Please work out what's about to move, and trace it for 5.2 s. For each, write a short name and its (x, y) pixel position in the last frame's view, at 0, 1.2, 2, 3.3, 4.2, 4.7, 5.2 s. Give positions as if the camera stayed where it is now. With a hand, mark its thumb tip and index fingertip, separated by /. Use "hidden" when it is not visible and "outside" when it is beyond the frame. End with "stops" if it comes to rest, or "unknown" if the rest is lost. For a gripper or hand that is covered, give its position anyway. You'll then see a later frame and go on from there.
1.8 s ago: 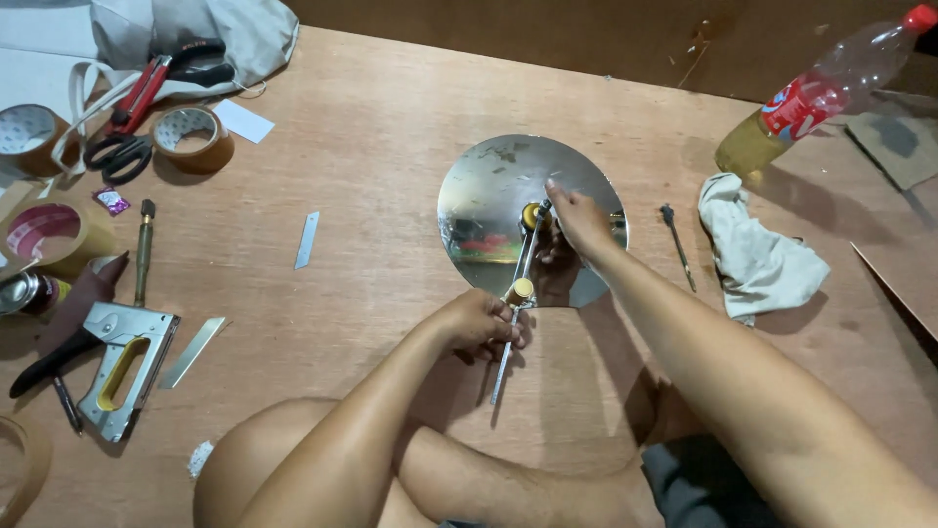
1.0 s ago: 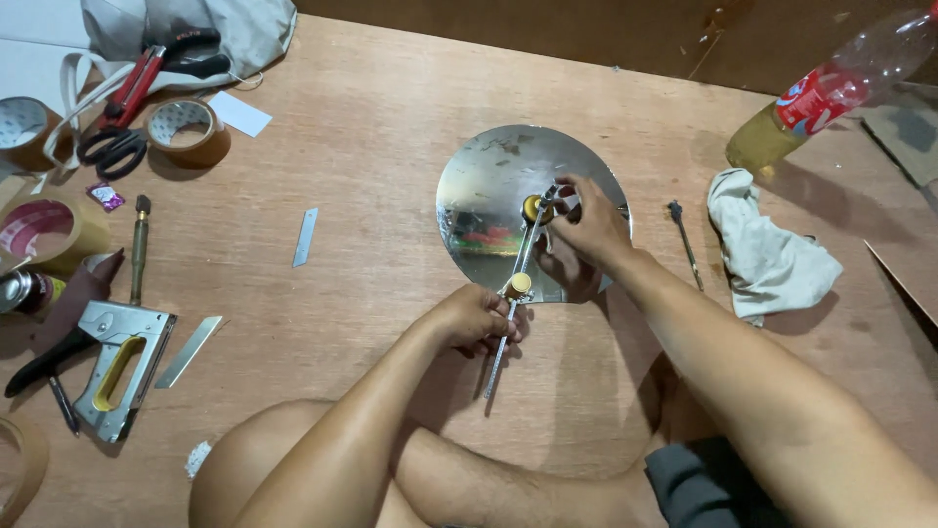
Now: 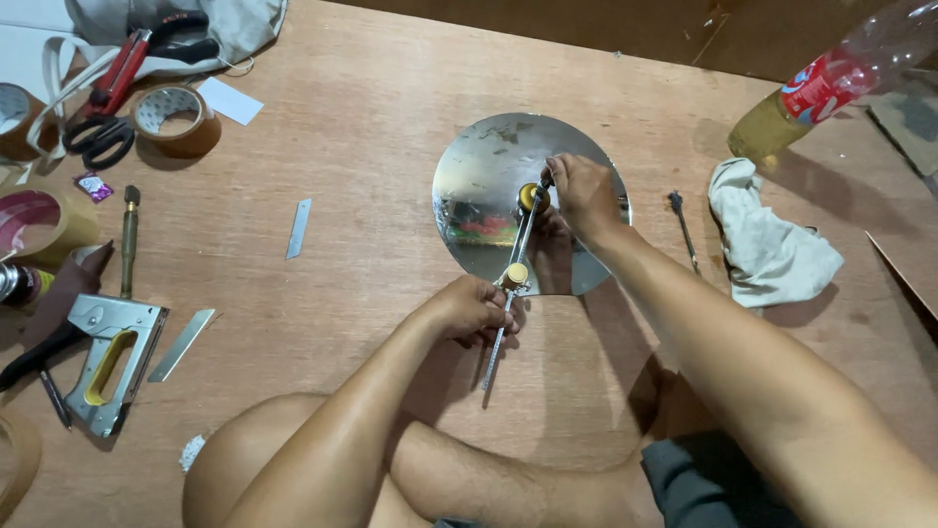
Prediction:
circle glass cutter with brass knob: (514, 274) (561, 280) (551, 267) (604, 148) (443, 196) (610, 267) (588, 123)
left hand: (509, 320)/(507, 311) (477, 297)/(470, 306) (467, 302)/(462, 308) (385, 181)/(378, 176) (150, 161)/(155, 164) (263, 182)/(267, 189) (350, 169)/(370, 185)
right hand: (550, 158)/(546, 174) (560, 278)/(555, 265) (556, 275)/(557, 262) (622, 139)/(628, 124) (422, 181)/(422, 174) (627, 294)/(631, 250) (695, 247)/(702, 246)

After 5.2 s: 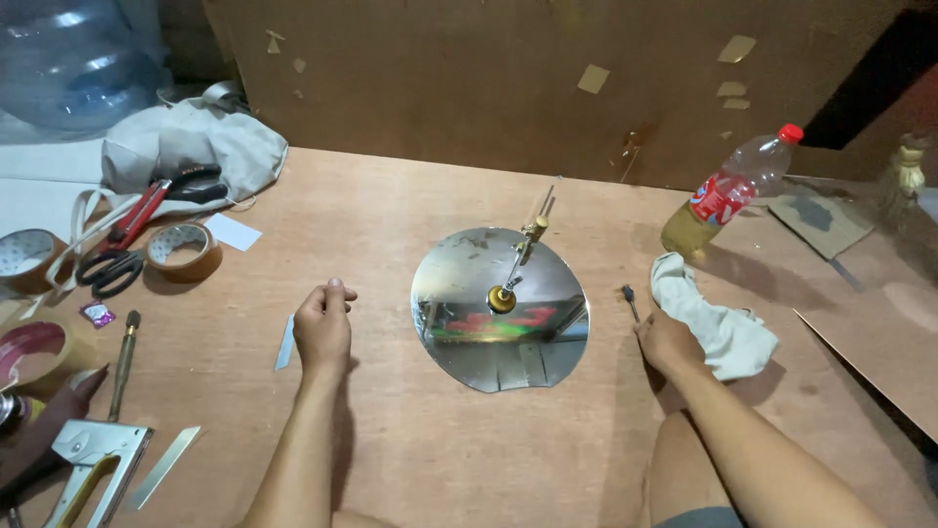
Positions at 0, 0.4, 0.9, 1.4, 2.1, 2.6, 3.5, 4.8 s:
circle glass cutter with brass knob: (536, 229) (521, 218) (454, 226) (430, 239) (484, 368) (559, 341) (589, 298) (491, 221)
thin black-tipped oil brush: (639, 321) (550, 272) (516, 259) (471, 250) (478, 330) (528, 334) (615, 342) (522, 253)
left hand: (336, 281)/(352, 293) (340, 283)/(350, 294) (303, 267)/(319, 277) (271, 263)/(289, 273) (268, 262)/(290, 274) (338, 282)/(345, 286) (427, 330)/(420, 308) (337, 281)/(337, 274)
right hand: (641, 325)/(649, 324) (544, 269)/(550, 268) (506, 253)/(506, 247) (463, 250)/(461, 248) (481, 325)/(476, 323) (530, 355)/(538, 358) (612, 344)/(615, 335) (516, 251)/(518, 252)

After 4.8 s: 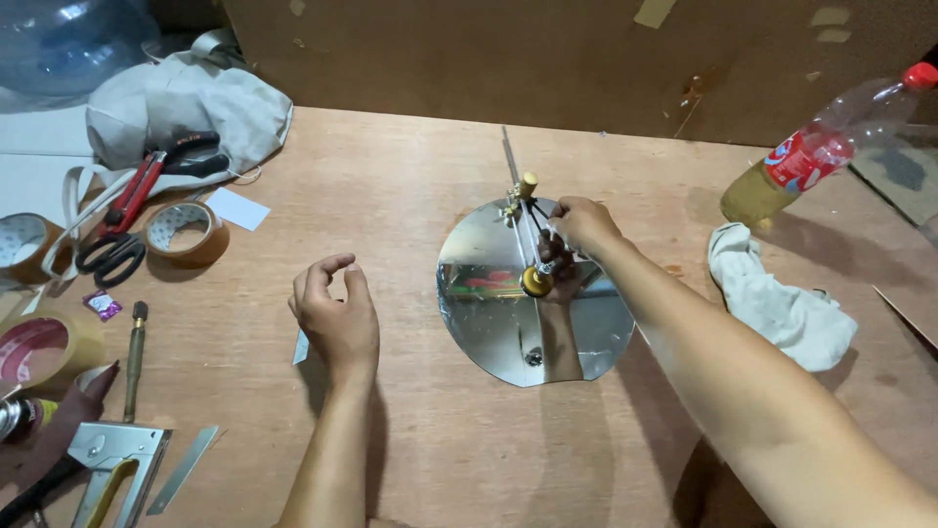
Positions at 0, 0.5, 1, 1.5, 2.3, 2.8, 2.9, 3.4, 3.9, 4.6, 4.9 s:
circle glass cutter with brass knob: (523, 189) (451, 241) (463, 321) (553, 371) (621, 325) (631, 326) (635, 325) (634, 281) (617, 232) (508, 189) (446, 239)
thin black-tipped oil brush: (557, 226) (498, 250) (481, 292) (522, 338) (612, 400) (642, 384) (637, 393) (640, 328) (624, 276) (541, 224) (487, 238)
left hand: (352, 270)/(352, 262) (317, 267)/(315, 265) (314, 272)/(309, 268) (326, 273)/(321, 272) (348, 279)/(344, 278) (400, 281)/(414, 296) (422, 287)/(434, 301) (428, 302)/(432, 301) (418, 292)/(424, 290) (370, 270)/(379, 268) (313, 246)/(323, 246)
right hand: (552, 226)/(554, 227) (496, 249)/(497, 248) (481, 300)/(479, 296) (537, 334)/(527, 331) (621, 410)/(618, 397) (639, 391)/(633, 381) (634, 395)/(628, 384) (640, 326)/(636, 320) (613, 282)/(613, 288) (545, 221)/(537, 216) (495, 238)/(485, 235)

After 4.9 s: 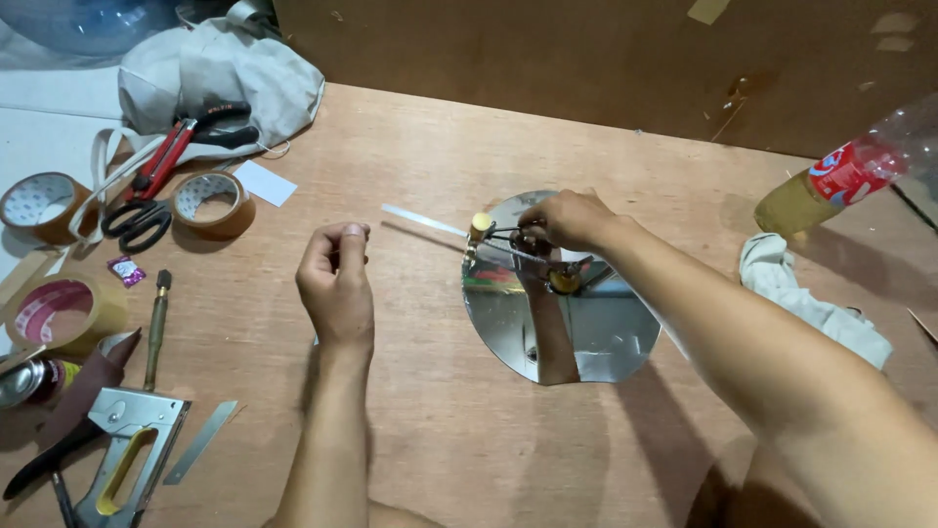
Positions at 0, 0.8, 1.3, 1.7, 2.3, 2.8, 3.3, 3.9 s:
circle glass cutter with brass knob: (479, 227) (624, 368) (624, 368) (644, 354) (633, 357) (661, 331) (669, 293) (641, 224)
thin black-tipped oil brush: (525, 229) (668, 242) (754, 341) stops
left hand: (358, 227)/(367, 228) (443, 266)/(445, 273) (457, 288)/(455, 289) (455, 287)/(458, 287) (452, 284)/(455, 283) (452, 282)/(455, 280) (445, 279)/(449, 277) (434, 273)/(440, 271)
right hand: (532, 229)/(520, 226) (674, 254)/(669, 246) (680, 346)/(669, 327) (654, 360)/(655, 348) (644, 366)/(649, 355) (678, 334)/(682, 329) (684, 297)/(689, 285) (652, 221)/(651, 212)

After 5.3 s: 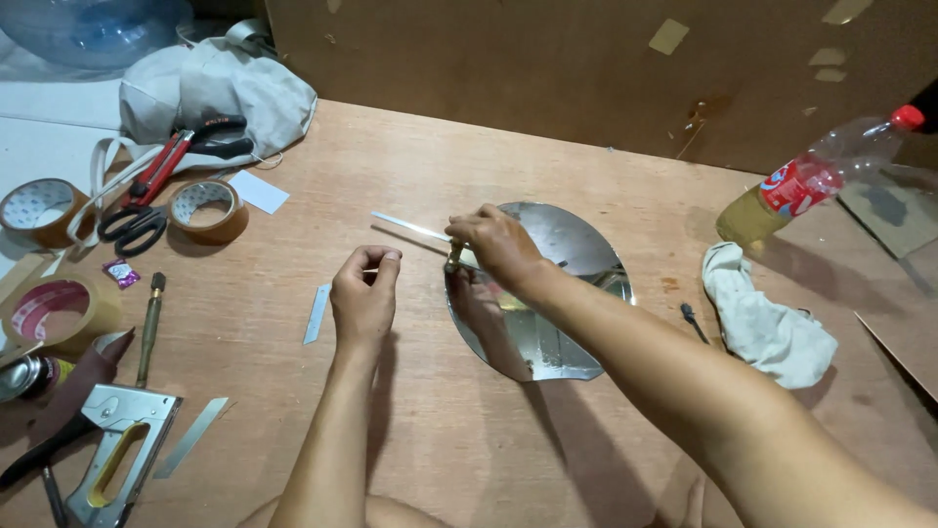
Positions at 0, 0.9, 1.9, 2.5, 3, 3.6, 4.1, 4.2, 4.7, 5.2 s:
circle glass cutter with brass knob: (459, 243) (502, 359) (600, 365) (626, 342) (630, 301) (644, 287) (613, 361) (626, 348) (462, 246) (558, 369)
left hand: (393, 259)/(398, 256) (385, 259)/(388, 255) (381, 269)/(381, 263) (387, 271)/(385, 266) (391, 274)/(389, 269) (399, 269)/(398, 266) (401, 268)/(401, 263) (402, 269)/(403, 264) (395, 252)/(399, 250) (420, 267)/(430, 282)
right hand: (462, 232)/(447, 232) (502, 361)/(490, 354) (615, 379)/(604, 380) (646, 350)/(640, 355) (649, 314)/(652, 313) (657, 280)/(644, 257) (614, 373)/(606, 353) (628, 360)/(617, 339) (675, 308)/(699, 273) (596, 362)/(586, 335)

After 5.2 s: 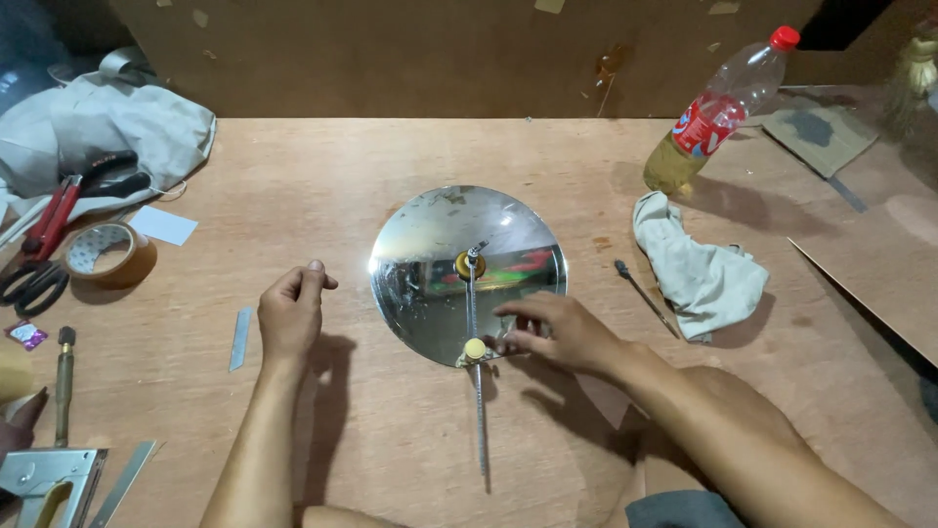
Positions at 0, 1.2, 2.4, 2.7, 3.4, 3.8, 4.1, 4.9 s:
circle glass cutter with brass knob: (475, 351) (484, 344) (386, 227) (483, 329) (510, 324) (570, 233) (571, 234) (585, 245)
crumpled white rag: (699, 276) (699, 276) (699, 276) (699, 276) (699, 276) (699, 276) (694, 263) (823, 311)
left hand: (318, 271)/(333, 285) (315, 268)/(326, 280) (324, 272)/(330, 279) (325, 273)/(332, 280) (327, 274)/(333, 281) (327, 274)/(334, 281) (325, 273)/(331, 281) (370, 285)/(371, 294)
right hand: (509, 337)/(496, 311) (552, 289)/(545, 268) (587, 276)/(596, 251) (545, 290)/(544, 265) (501, 329)/(506, 298) (609, 262)/(627, 232) (627, 272)/(636, 234) (582, 258)/(594, 237)

